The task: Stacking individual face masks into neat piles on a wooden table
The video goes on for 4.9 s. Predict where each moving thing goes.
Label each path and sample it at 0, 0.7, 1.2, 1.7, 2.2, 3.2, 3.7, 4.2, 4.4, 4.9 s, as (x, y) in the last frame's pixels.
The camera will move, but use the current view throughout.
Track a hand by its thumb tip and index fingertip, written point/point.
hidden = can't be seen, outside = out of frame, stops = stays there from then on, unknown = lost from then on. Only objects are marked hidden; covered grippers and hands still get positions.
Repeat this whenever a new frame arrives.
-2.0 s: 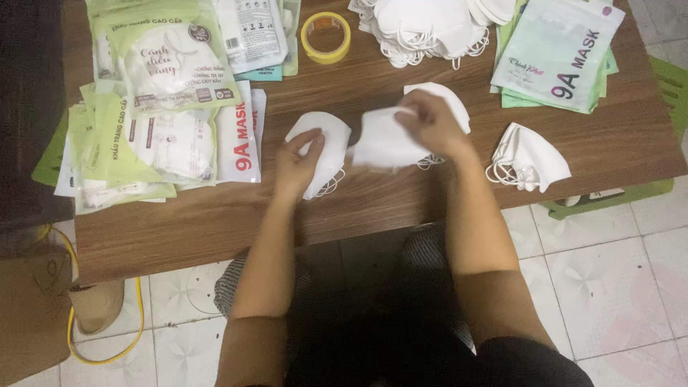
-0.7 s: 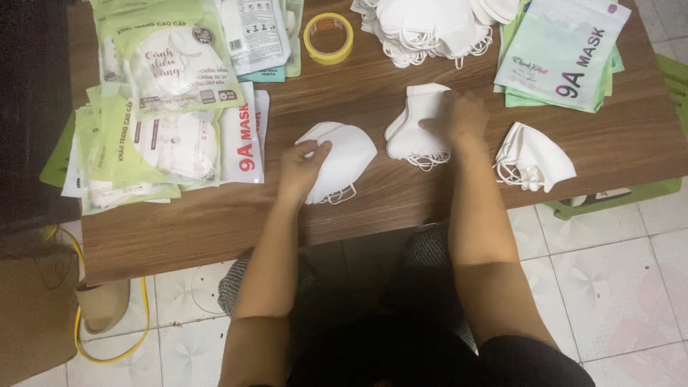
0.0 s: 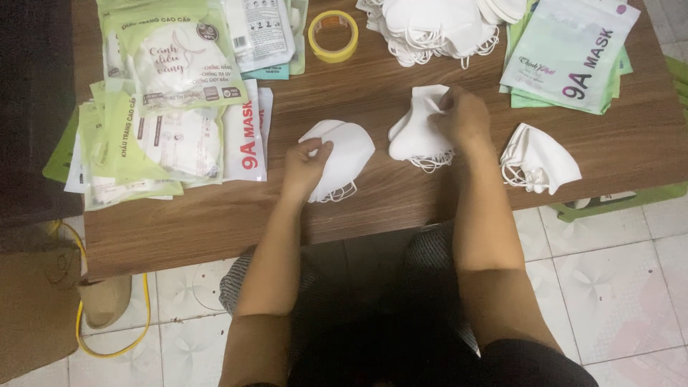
white folded face mask: (424, 127) (350, 164) (340, 169) (339, 169) (347, 169) (341, 162) (332, 157) hidden hidden hidden
white folded face mask: hidden (435, 123) (435, 123) (435, 123) (435, 123) (435, 123) (382, 160) (354, 165) (351, 166) (347, 163)
right hand: (433, 123)/(441, 110) (360, 155)/(364, 139) (354, 145)/(353, 126) outside (435, 121)/(445, 96) (432, 116)/(438, 96) (393, 144)/(395, 125) (359, 149)/(366, 134) (356, 150)/(362, 135) (422, 124)/(433, 97)

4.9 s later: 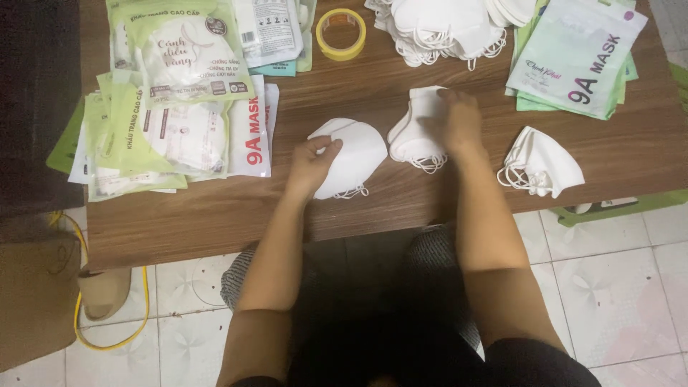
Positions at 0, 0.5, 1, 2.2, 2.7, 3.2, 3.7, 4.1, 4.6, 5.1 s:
white folded face mask: (424, 124) (424, 124) (374, 162) (347, 161) (350, 165) (349, 158) (342, 150) hidden hidden hidden
white folded face mask: hidden hidden (428, 124) (428, 124) (428, 124) (428, 124) (421, 127) (364, 154) (354, 154) (358, 158)
left hand: (333, 142)/(333, 143) (334, 143)/(335, 143) (330, 143)/(331, 143) (333, 141)/(333, 142) (338, 143)/(337, 144) (330, 136)/(331, 135) (320, 130)/(324, 130) (336, 138)/(338, 136) (337, 139)/(339, 136) (347, 153)/(354, 141)
right hand: (426, 122)/(437, 96) (431, 125)/(443, 105) (387, 148)/(392, 124) (429, 127)/(445, 98) (431, 130)/(449, 107) (432, 128)/(450, 98) (434, 111)/(436, 104) (384, 131)/(385, 127) (355, 143)/(372, 105) (371, 134)/(374, 129)

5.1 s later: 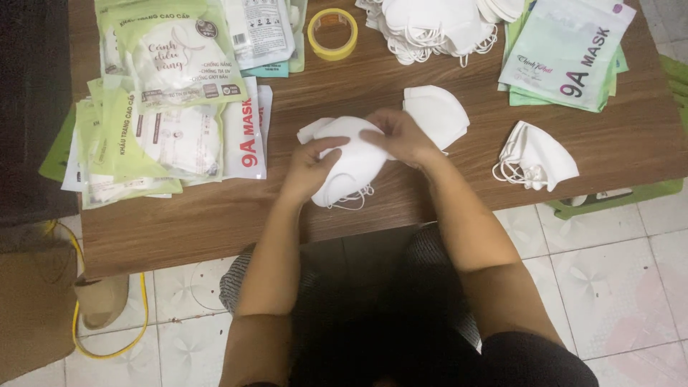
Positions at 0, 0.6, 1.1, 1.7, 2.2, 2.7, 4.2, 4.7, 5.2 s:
white folded face mask: (349, 157) (334, 150) (331, 148) hidden hidden hidden hidden hidden hidden
white folded face mask: (435, 115) (435, 115) (417, 130) (353, 164) (335, 150) (340, 152) hidden hidden hidden
white folded face mask: hidden hidden hidden (422, 123) (422, 123) (422, 123) (355, 159) (352, 166) (338, 152)
left hand: (339, 153)/(345, 141) (320, 145)/(326, 132) (319, 146)/(325, 133) (333, 144)/(333, 145) (316, 139)/(317, 140) (310, 135)/(313, 141) (323, 139)/(325, 141) (331, 145)/(332, 147) (309, 136)/(315, 140)
right hand: (362, 133)/(365, 128) (418, 127)/(433, 100) (420, 126)/(429, 111) (350, 160)/(355, 141) (413, 118)/(419, 98) (416, 127)/(430, 105) (363, 137)/(367, 131) (351, 144)/(354, 137) (421, 128)/(432, 106)

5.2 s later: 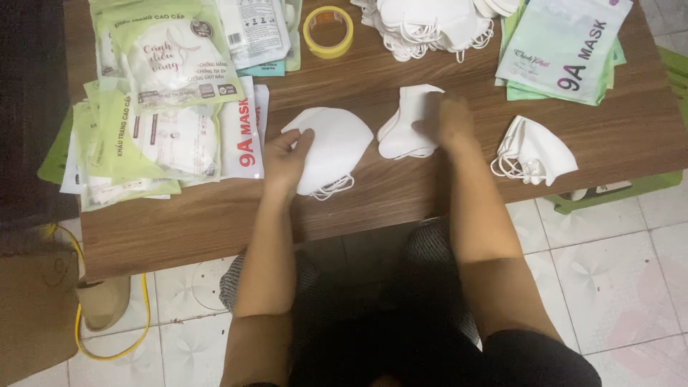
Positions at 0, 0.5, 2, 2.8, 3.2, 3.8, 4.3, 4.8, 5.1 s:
white folded face mask: (413, 123) (413, 123) (340, 157) (336, 157) (331, 158) (330, 153) hidden hidden hidden
white folded face mask: hidden hidden (414, 116) (414, 116) (414, 116) (387, 131) (360, 160) (345, 158) (342, 151)
left hand: (307, 134)/(313, 138) (311, 135)/(314, 139) (324, 141)/(325, 144) (319, 139)/(321, 140) (321, 142)/(322, 143) (318, 136)/(322, 137) (320, 137)/(325, 139) (330, 140)/(333, 142) (322, 136)/(323, 131)
right hand: (420, 124)/(430, 102) (416, 127)/(427, 108) (352, 135)/(360, 127) (418, 122)/(441, 87) (425, 117)/(441, 87) (392, 118)/(393, 109) (370, 131)/(372, 127) (359, 131)/(361, 124) (349, 138)/(355, 118)

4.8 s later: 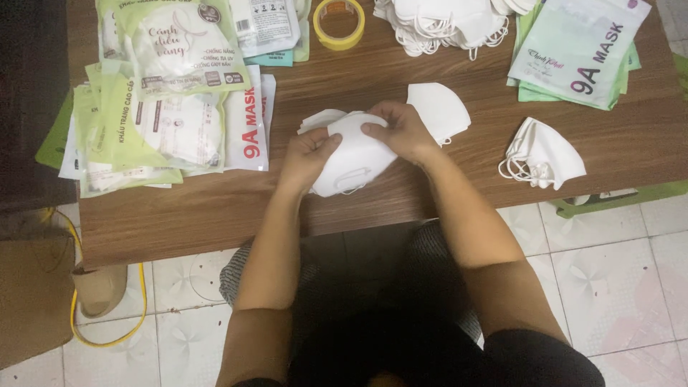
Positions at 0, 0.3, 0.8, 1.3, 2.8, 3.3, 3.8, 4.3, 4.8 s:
white folded face mask: (353, 155) (351, 148) (349, 146) (330, 135) hidden hidden hidden hidden hidden
white folded face mask: (439, 110) (439, 110) (439, 110) (439, 110) (344, 154) (333, 145) hidden hidden hidden
white folded face mask: hidden hidden hidden hidden (432, 113) (384, 129) (346, 155) stops
left hand: (336, 136)/(338, 138) (329, 132)/(329, 126) (328, 139)/(337, 125) (304, 127)/(302, 111) (325, 130)/(329, 134) (316, 125)/(315, 129) (326, 130)/(327, 134) stops
right hand: (366, 127)/(369, 121) (356, 135)/(361, 114) (404, 95)/(407, 88) (420, 122)/(446, 86) (352, 127)/(350, 119) (404, 99)/(404, 92) (360, 126)/(359, 118) (353, 127)/(352, 107) (421, 119)/(441, 93)

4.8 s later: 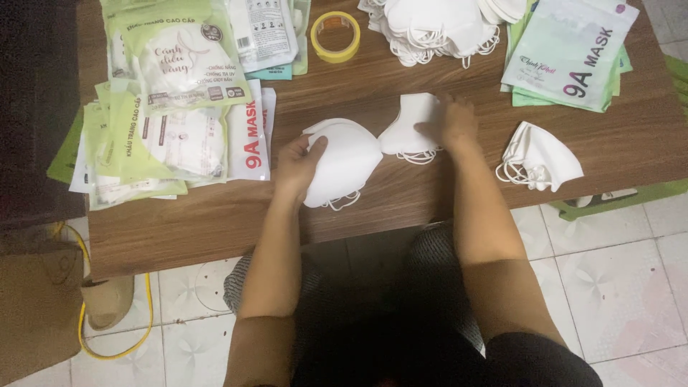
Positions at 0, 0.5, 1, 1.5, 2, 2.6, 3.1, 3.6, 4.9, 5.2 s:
white folded face mask: (414, 125) (414, 125) (412, 123) (363, 147) (341, 153) (342, 151) (340, 152) (339, 152) (338, 154) hidden
white folded face mask: hidden hidden hidden (424, 124) (424, 124) (424, 124) (422, 113) (417, 115) (391, 150) (348, 160)
left hand: (321, 141)/(322, 141) (321, 142)/(322, 142) (319, 134)/(316, 131) (321, 135)/(324, 137) (308, 132)/(316, 131) (305, 128)/(311, 126) (304, 130)/(311, 129) (306, 128)/(311, 126) (309, 130)/(314, 127) (321, 136)/(325, 136)
right hand: (419, 127)/(438, 101) (413, 132)/(434, 99) (421, 112)/(428, 100) (377, 129)/(381, 120) (390, 114)/(394, 104) (421, 125)/(441, 105) (432, 109)/(439, 92) (442, 102)/(439, 83) (394, 115)/(393, 105) (366, 129)/(363, 123)

